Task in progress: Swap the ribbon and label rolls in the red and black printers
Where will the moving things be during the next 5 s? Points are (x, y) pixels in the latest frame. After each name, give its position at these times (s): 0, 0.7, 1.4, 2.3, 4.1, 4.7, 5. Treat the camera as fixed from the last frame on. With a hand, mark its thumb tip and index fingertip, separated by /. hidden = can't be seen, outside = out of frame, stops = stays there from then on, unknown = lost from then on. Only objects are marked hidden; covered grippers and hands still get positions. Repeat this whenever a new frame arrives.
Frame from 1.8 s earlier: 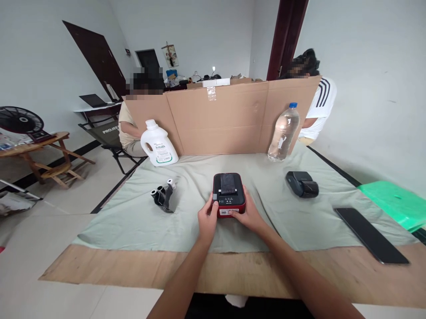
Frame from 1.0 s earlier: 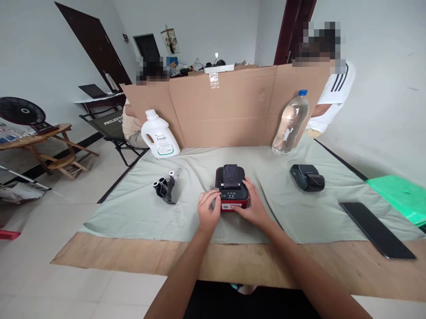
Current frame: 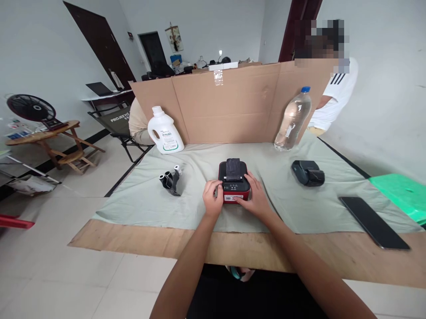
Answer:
wide black paper roll: (165, 182) (165, 182) (165, 182) (165, 182) (165, 183) (153, 170) (203, 168)
left hand: (219, 185)/(223, 184) (217, 185)/(223, 186) (226, 192)/(226, 176) (220, 193)/(228, 183) unknown
right hand: (235, 197)/(244, 174) (235, 197)/(243, 175) (245, 187)/(246, 168) (235, 180)/(233, 180) (153, 177)/(157, 177) (159, 172)/(156, 166) (209, 162)/(210, 158)

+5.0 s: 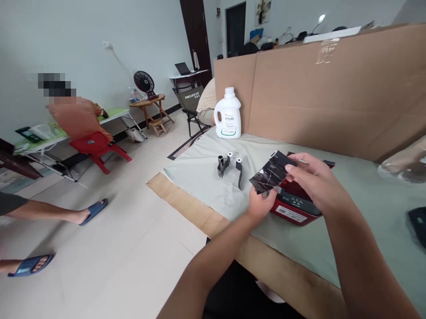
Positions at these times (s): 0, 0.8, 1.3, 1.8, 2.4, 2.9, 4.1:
red and black label printer: (298, 202) (310, 192) (306, 192) (308, 193) (305, 196) (303, 196) (302, 197)
wide black paper roll: (273, 169) (295, 187) (293, 188) (302, 189) (299, 189) hidden hidden
left hand: (276, 185)/(274, 183) (290, 203)/(297, 199) (287, 203)/(298, 201) (285, 204)/(298, 202) (290, 208)/(303, 206) (294, 215)/(306, 214) (282, 197)/(288, 188)
right hand: (283, 164)/(282, 159) (304, 186)/(295, 181) (303, 189)/(294, 185) (308, 177)/(299, 180) (315, 175)/(310, 173) (306, 190)/(305, 190) (319, 195)/(321, 184)

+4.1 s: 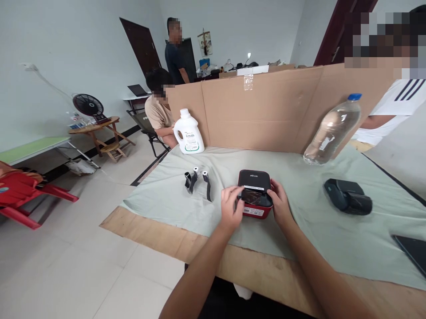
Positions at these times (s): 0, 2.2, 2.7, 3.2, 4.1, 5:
red and black label printer: (254, 194) (199, 155) stops
small black printer: (347, 196) (347, 196) (347, 196) (327, 191) (257, 191) (258, 196)
left hand: (241, 198)/(244, 189) (190, 153)/(191, 150) (181, 164)/(182, 159) (228, 205)/(237, 202) (244, 199)/(251, 184) (244, 197)/(250, 188)
right hand: (268, 189)/(269, 179) (199, 161)/(207, 148) (275, 171)/(282, 159) (315, 188)/(335, 182) (248, 193)/(262, 180) (259, 192)/(265, 181)

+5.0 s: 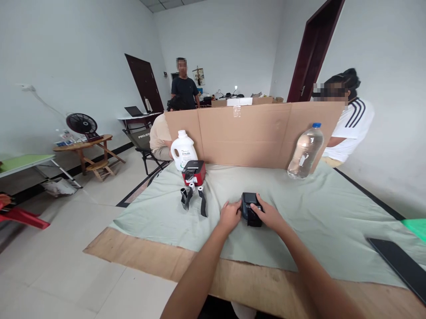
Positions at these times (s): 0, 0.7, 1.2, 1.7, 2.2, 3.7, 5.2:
small black printer: (251, 209) (252, 209) (252, 208) (250, 203) (249, 203) hidden (245, 201)
thin black paper roll: hidden hidden hidden (252, 201) (251, 197) (173, 197) (176, 198)
right hand: (252, 205)/(256, 195) (261, 205)/(259, 197) (263, 204)/(260, 198) (259, 194)/(255, 193) (256, 198)/(254, 195) (169, 191)/(171, 190) (189, 189)/(189, 188)

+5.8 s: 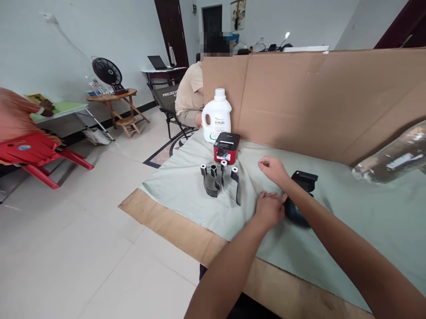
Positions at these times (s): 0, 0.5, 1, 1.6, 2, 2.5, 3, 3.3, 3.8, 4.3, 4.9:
small black printer: (300, 202) (304, 207) (309, 213) (310, 208) (309, 208) (308, 205) (308, 205) (309, 206) (307, 203) (308, 204) (303, 207)
small black paper roll with white core: (224, 168) (224, 169) (310, 187) (304, 193) (304, 192) (301, 192) (300, 192) (300, 195) (299, 196) (305, 201) hidden
right hand: (260, 165)/(257, 166) (222, 167)/(222, 163) (318, 190)/(312, 183) (308, 196)/(302, 189) (307, 196)/(305, 190) (308, 196)/(301, 190) (309, 195)/(301, 190) (309, 196)/(302, 193) (308, 194)/(304, 192) (314, 192)/(313, 188) (303, 202)/(303, 192)

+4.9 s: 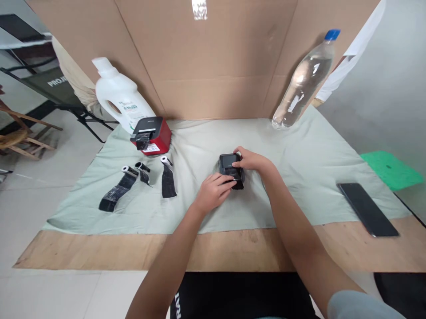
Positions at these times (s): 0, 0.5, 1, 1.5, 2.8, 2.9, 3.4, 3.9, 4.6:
small black printer: (231, 170) (232, 171) (231, 171) (232, 171) (225, 139) (226, 134) (224, 136) (225, 154) (276, 144)
left hand: (229, 186)/(236, 184) (228, 187)/(236, 183) (228, 187)/(236, 183) (229, 186)/(236, 183) (241, 200)/(243, 182) stops
right hand: (233, 165)/(233, 156) (230, 164)/(231, 154) (232, 164)/(231, 155) (232, 164)/(231, 155) (220, 140)/(229, 126) (220, 134)/(230, 121) (217, 135)/(228, 125) (219, 155)/(229, 139) (268, 141)/(283, 132)

